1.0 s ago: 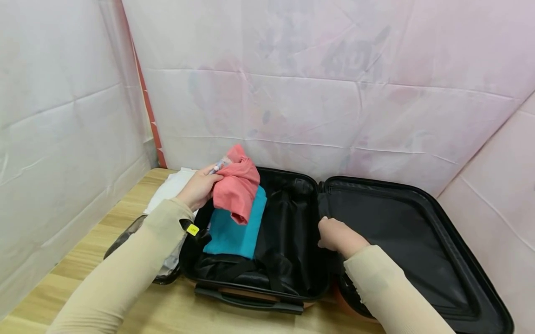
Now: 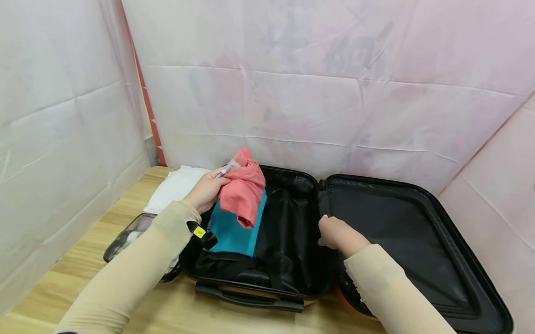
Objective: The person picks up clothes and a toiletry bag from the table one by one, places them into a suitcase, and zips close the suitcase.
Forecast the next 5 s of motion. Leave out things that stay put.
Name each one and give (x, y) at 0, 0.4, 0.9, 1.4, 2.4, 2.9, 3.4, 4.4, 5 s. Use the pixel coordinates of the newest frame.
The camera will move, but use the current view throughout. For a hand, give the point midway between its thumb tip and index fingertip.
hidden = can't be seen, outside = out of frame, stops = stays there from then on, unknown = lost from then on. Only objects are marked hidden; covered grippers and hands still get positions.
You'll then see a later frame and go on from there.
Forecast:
coral pink folded garment: (242, 188) (245, 191) (248, 193) (250, 197) (245, 209) (241, 213) (241, 213) (242, 214) hidden
left hand: (239, 173) (240, 175) (245, 178) (249, 183) (240, 202) (227, 219) (243, 221) (255, 221) unknown

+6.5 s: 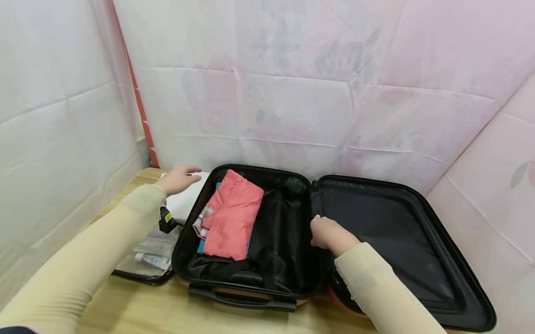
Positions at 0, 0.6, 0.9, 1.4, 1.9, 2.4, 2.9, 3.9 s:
left hand: (207, 174) (186, 177) (178, 179) (175, 185) (173, 188) (171, 189) (166, 192) (155, 204)

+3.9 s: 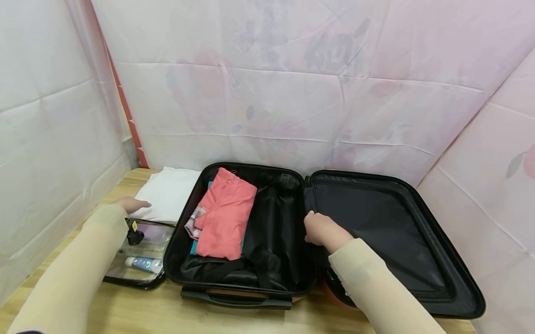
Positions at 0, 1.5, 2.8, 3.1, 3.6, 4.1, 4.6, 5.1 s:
white folded garment: (167, 195) (166, 195) (169, 193) (169, 193) (167, 190) (166, 187) (161, 184) (157, 181)
left hand: (145, 206) (143, 206) (152, 193) (153, 188) (151, 178) (152, 173) (152, 167) (150, 163)

